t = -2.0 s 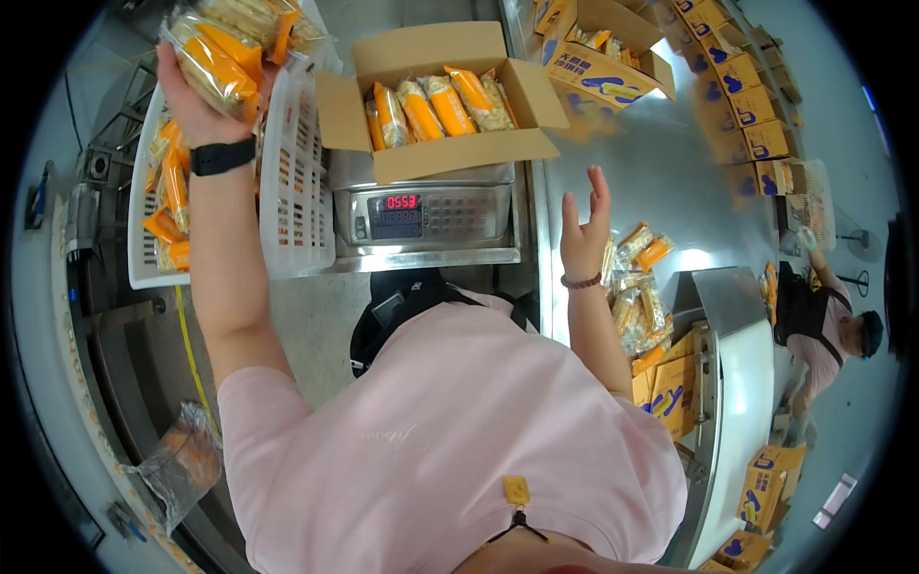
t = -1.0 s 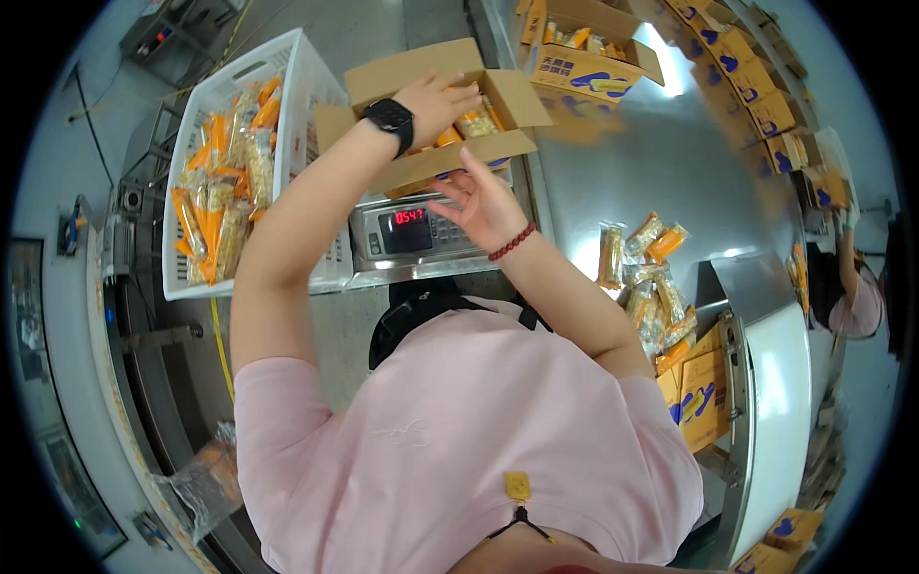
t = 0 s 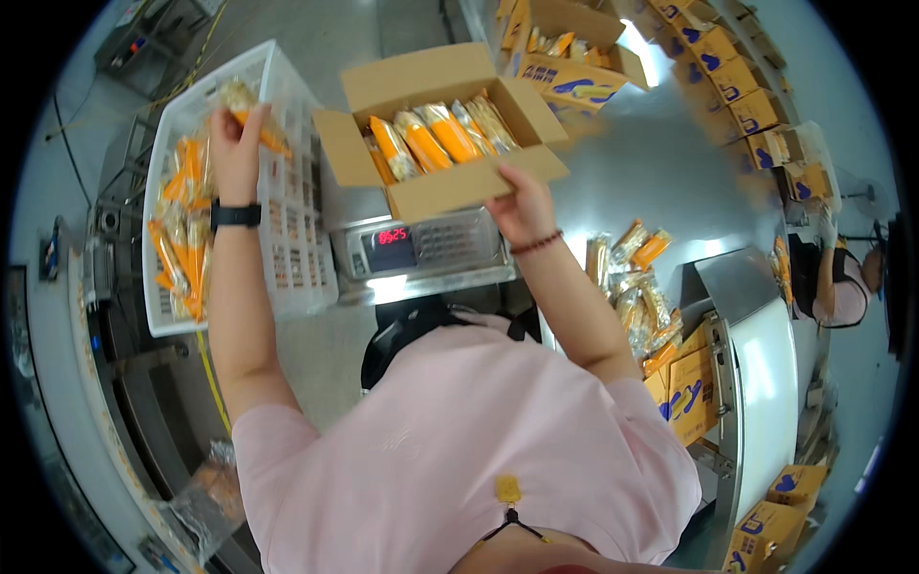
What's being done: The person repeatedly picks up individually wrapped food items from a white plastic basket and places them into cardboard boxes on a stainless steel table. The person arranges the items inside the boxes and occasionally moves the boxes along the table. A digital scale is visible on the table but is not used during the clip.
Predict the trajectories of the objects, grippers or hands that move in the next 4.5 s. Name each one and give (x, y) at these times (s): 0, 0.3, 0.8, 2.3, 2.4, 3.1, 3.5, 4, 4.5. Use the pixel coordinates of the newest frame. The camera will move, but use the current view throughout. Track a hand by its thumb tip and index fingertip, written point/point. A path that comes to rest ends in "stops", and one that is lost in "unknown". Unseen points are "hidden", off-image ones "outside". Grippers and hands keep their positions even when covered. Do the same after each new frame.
open yellow cardboard box of snacks: (438, 133) (564, 118) (547, 55) (562, 65) (562, 65) (562, 65) (547, 62) (550, 38) (550, 38)
open yellow cardboard box of snacks: hidden (824, 453) (824, 453) (698, 173) (699, 174) outside stops
open yellow cardboard box of snacks: hidden hidden hidden (857, 370) (857, 370) (857, 370) (857, 370) (857, 370) (788, 347)
handful of orange wrapped snack bars: (248, 112) (282, 127) (307, 141) (299, 134) (299, 133) (295, 129) (296, 133) (305, 124) (306, 119)
left hand: (257, 104)/(247, 104) (288, 119)/(282, 118) (318, 142)/(301, 130) (308, 140)/(297, 128) (307, 142)/(295, 129) (303, 136)/(292, 120) (304, 130)/(293, 120) (314, 125)/(301, 115) (315, 116)/(304, 111)
right hand: (505, 160)/(500, 151) (582, 155)/(573, 146) (519, 72)/(507, 74) (712, 237)/(712, 235) (711, 232)/(714, 232) (621, 93)/(628, 99) (566, 78)/(549, 72) (532, 161)/(544, 139) (776, 323)/(787, 310)

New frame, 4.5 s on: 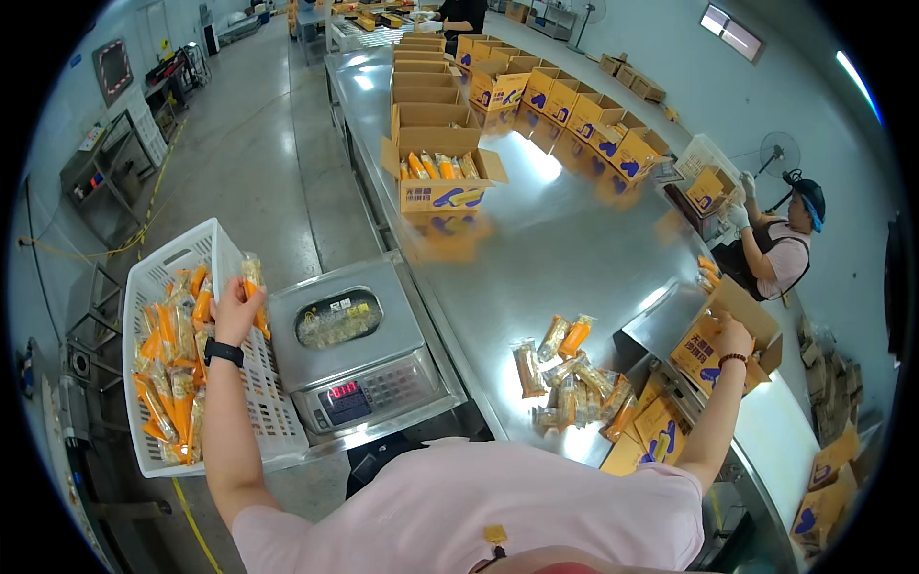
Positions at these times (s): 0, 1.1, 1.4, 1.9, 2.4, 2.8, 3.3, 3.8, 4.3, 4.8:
open yellow cardboard box of snacks: (725, 342) (341, 304) (341, 304) (342, 295) (450, 208) stops
open yellow cardboard box of snacks: hidden hidden hidden hidden hidden (800, 407) (800, 430) (732, 383) (352, 304) (331, 318)
handful of orange wrapped snack bars: (254, 290) (229, 268) (237, 281) (336, 301) (315, 241) (203, 286) (212, 289) (222, 293) (241, 281) (234, 285)
left hand: (261, 287)/(252, 283) (242, 267)/(238, 265) (250, 270)/(245, 257) (349, 293)/(349, 293) (329, 240)/(333, 226) (187, 279)/(202, 251) (224, 288)/(223, 268) (207, 288)/(232, 258) (237, 277)/(255, 261) (230, 269)/(239, 259)
right hand: (718, 328)/(725, 311) (420, 391)/(411, 366) (409, 363)/(418, 325) (374, 318)/(363, 314) (476, 236)/(469, 234) (543, 342)/(552, 323) (787, 439)/(814, 436) (749, 378)/(747, 372) (373, 344)/(359, 338) (462, 355)/(475, 327)

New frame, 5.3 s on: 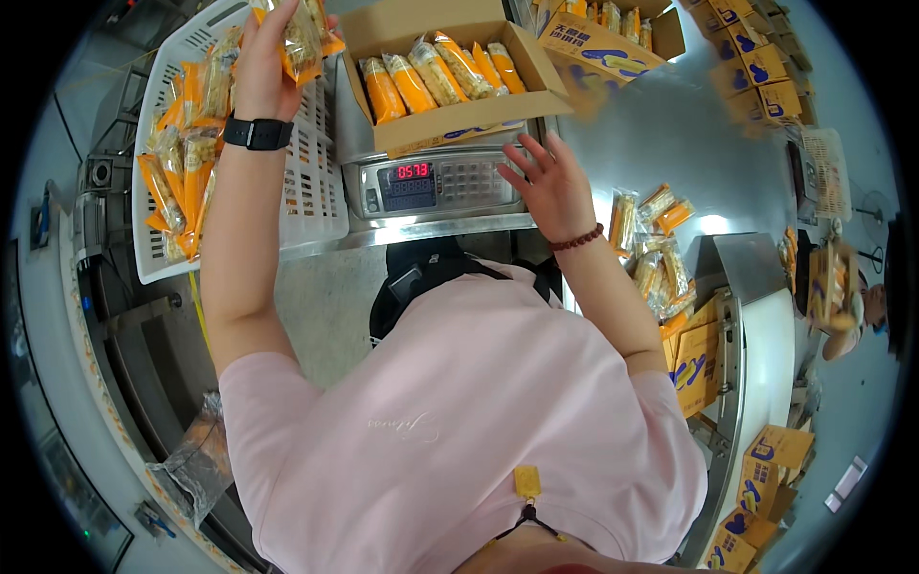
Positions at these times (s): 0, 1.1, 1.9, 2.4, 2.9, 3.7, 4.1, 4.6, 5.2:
open yellow cardboard box of snacks: (442, 75) (442, 75) (611, 93) (614, 12) stops
open yellow cardboard box of snacks: (806, 384) (806, 384) (806, 384) (806, 384) (810, 345) (453, 75) (443, 76) (438, 74) (617, 45)
handful of orange wrapped snack bars: (302, 32) (252, 17) (271, 37) (282, 39) (251, 31) (300, 23) (280, 22) (260, 31) (267, 32)
left hand: outside (198, 18)/outside (265, 12)/(265, 11) (276, 20)/(267, 16) (231, 11)/(250, 10) (256, 6)/outside (238, 1)/outside (222, 10)/outside (258, 12)/(273, 8)
right hand: (550, 128)/(537, 125) (396, 237)/(371, 183) (632, 142)/(621, 128) (586, 45)/(584, 37) (793, 316)/(812, 315) (485, 122)/(475, 111) (524, 189)/(526, 161) (503, 81)/(481, 85) (605, 68)/(597, 61)

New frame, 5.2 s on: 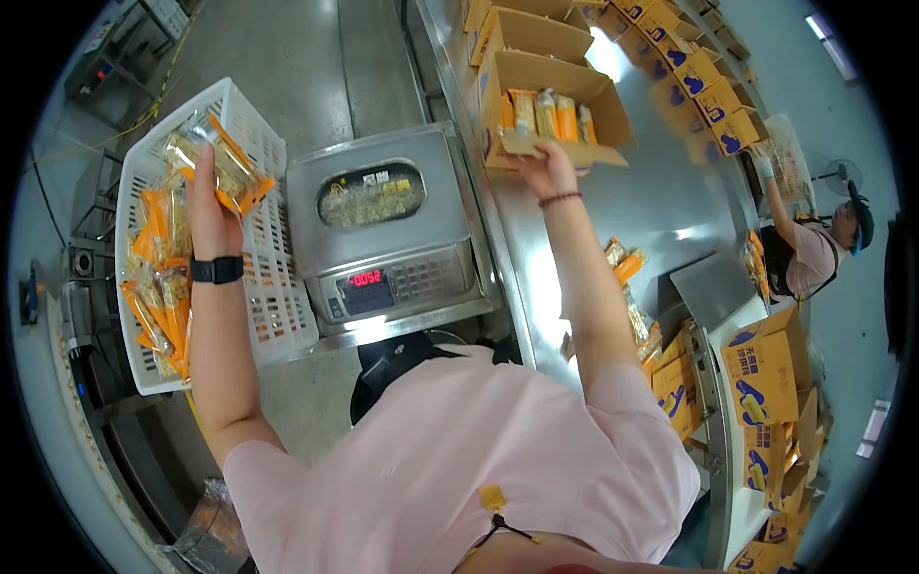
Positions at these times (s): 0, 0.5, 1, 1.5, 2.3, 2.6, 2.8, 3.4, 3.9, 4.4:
open yellow cardboard box of snacks: (550, 115) (546, 88) stops
open yellow cardboard box of snacks: (768, 370) (768, 370) (768, 370) (715, 238) (380, 203) (380, 203) (380, 203) (380, 203) (368, 201) (499, 173)
handful of orange wrapped snack bars: (218, 162) (282, 185) (243, 186) (257, 173) (243, 162) (280, 167) (336, 149) (220, 146) (219, 167) (220, 178)
left hand: (206, 144)/(220, 132) (259, 184)/(297, 157) (209, 165)/(258, 139) (228, 151)/(276, 130) (231, 142)/(265, 130) (276, 135)/(302, 131) (347, 130)/(357, 136) (209, 123)/(233, 103) (189, 145)/(206, 129) (208, 153)/(225, 147)
right hand: (542, 138)/(534, 131) (358, 131)/(355, 90) (717, 221)/(752, 206) (733, 239)/(737, 235) (503, 266)/(523, 234) (489, 224)/(504, 198) (437, 188)/(422, 183) (448, 197)/(430, 196) (421, 180)/(409, 182) (557, 225)/(539, 211)

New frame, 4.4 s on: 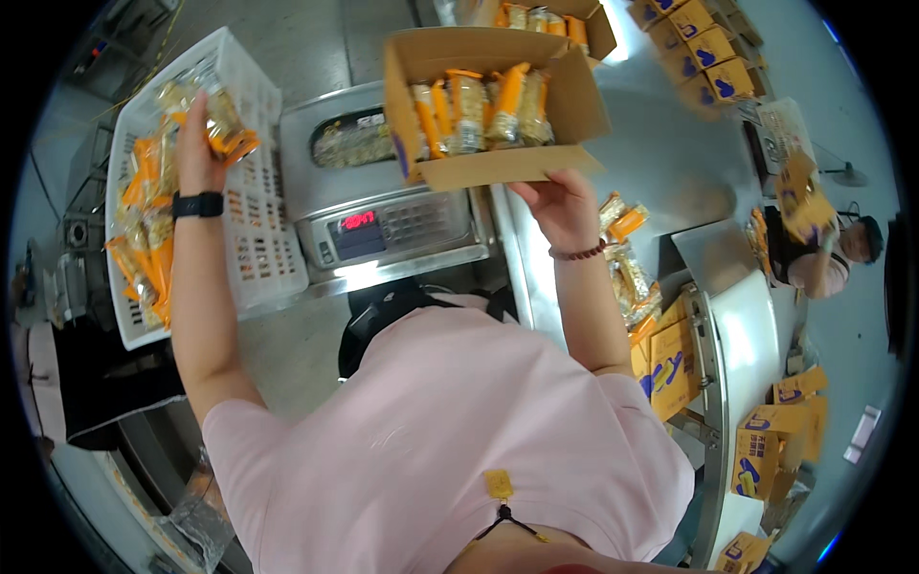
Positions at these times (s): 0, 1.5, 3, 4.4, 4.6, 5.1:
open yellow cardboard box of snacks: (491, 108) (544, 34) (544, 34) (544, 34) (544, 34) hidden
handful of orange wrapped snack bars: (213, 119) (215, 115) (217, 117) (263, 123) (244, 125) (233, 122)
left hand: (203, 94)/(219, 90) (233, 75)/(231, 81) (163, 94)/(202, 75) (220, 118)/(296, 61) (201, 111)/(274, 58) (205, 104)/(247, 92)
right hand: (551, 163)/(533, 148) (768, 329)/(792, 335) (460, 156)/(466, 145) (472, 43)/outside (607, 1)/outside (660, 208)/(681, 191)

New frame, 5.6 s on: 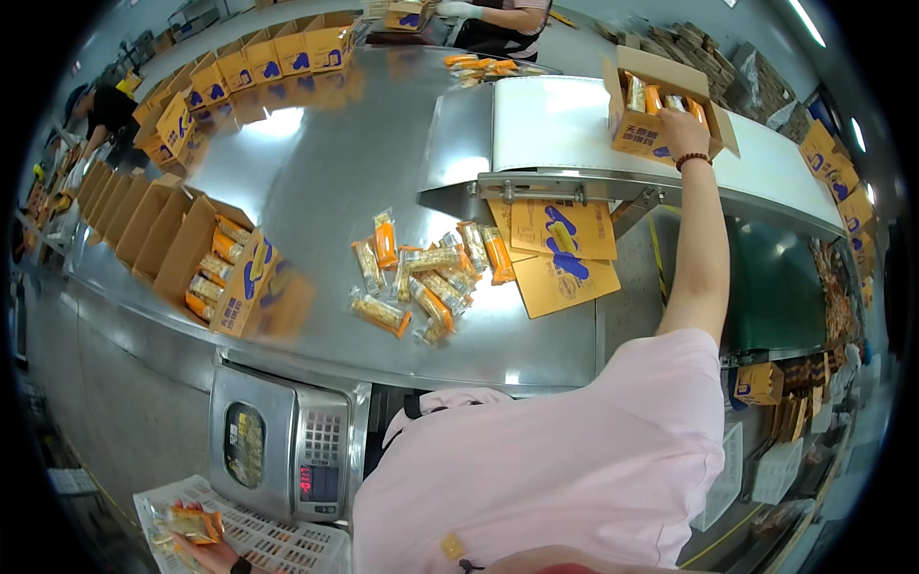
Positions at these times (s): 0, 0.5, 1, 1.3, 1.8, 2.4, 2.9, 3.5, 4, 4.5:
open yellow cardboard box of snacks: (663, 109) (216, 441) (224, 470) (224, 470) (224, 470) (224, 470) (220, 478) (231, 369) (185, 267) (144, 270)
handful of orange wrapped snack bars: (189, 522) (197, 524) (185, 549) (187, 537) (194, 539) (204, 557) (190, 555) (190, 533) (197, 540) (184, 556)
left hand: (169, 523)/(171, 500) (174, 537)/(172, 502) (174, 573)/(161, 532) (168, 564)/(157, 522) (169, 558)/(166, 523) outside/(160, 545) outside/(159, 538) (172, 543)/(170, 524) (181, 552)/(176, 531) outside/(164, 547)
right hand: (667, 118)/(663, 116) (301, 364)/(282, 369) (265, 450)/(238, 453) (238, 415)/(213, 409) (234, 430)/(208, 420) (212, 512)/(212, 509) (241, 440)/(249, 452) (324, 330)/(310, 332) (209, 283)/(208, 282) unknown

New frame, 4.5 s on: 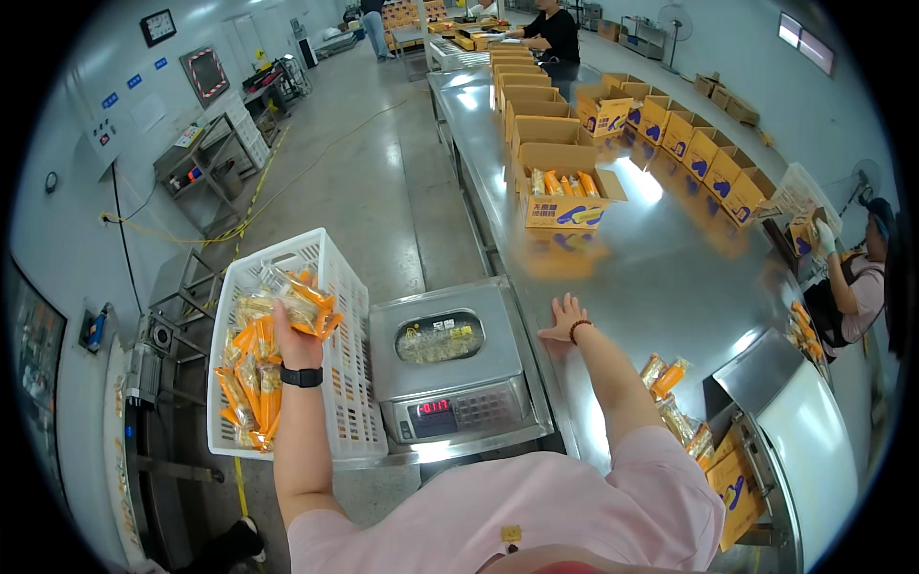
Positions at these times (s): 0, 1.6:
handful of orange wrapped snack bars: (297, 298) (316, 299)
left hand: (273, 294)/(294, 272) (281, 289)/(317, 269)

